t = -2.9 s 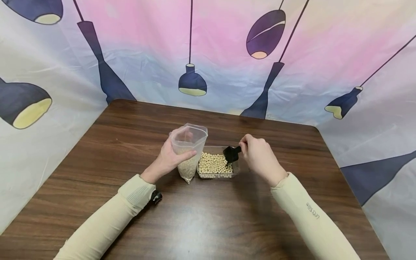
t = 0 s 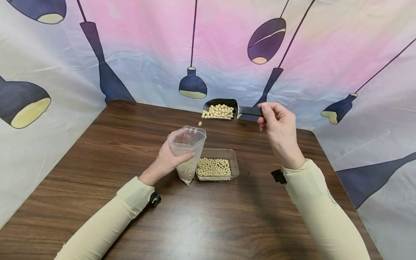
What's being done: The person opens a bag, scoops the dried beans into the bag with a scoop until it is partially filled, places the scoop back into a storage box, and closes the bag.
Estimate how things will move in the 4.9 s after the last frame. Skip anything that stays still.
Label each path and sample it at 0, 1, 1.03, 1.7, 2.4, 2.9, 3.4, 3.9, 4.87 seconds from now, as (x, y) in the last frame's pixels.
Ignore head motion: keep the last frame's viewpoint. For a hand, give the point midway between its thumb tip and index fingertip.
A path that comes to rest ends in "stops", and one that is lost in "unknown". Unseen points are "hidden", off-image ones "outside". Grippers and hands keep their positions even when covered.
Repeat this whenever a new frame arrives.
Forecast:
black plastic scoop: (230, 110) (232, 103) (233, 103) (234, 102) (230, 161) (228, 162) (217, 167) (219, 166) (229, 118)
right hand: (255, 105) (261, 96) (262, 96) (264, 95) (231, 148) (238, 152) (230, 164) (236, 161) (251, 116)

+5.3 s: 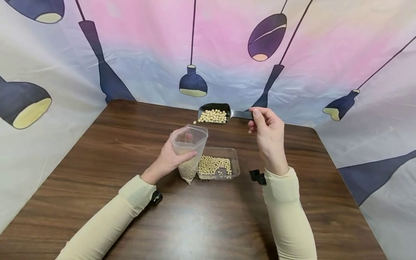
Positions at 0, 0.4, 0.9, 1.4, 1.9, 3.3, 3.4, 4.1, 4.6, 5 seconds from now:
black plastic scoop: (222, 113) (222, 113) (224, 112) (232, 117) (223, 160) (214, 170) stops
clear zip bag of beans: (189, 153) (189, 153) (189, 153) (189, 153) (190, 154) (178, 154) stops
left hand: (187, 141) (186, 141) (186, 140) (184, 135) (184, 125) (155, 137) (157, 139) (161, 139) (169, 139) (170, 133)
right hand: (247, 109) (248, 107) (250, 106) (258, 113) (238, 156) (190, 137) (191, 139) (187, 139) (182, 141) (175, 141)

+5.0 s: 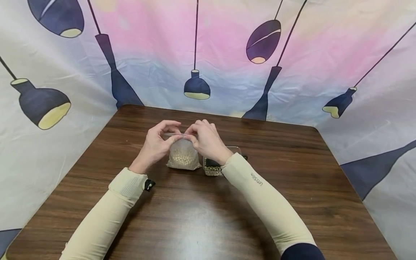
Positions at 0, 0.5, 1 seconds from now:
left hand: (176, 131) (170, 129) (166, 131)

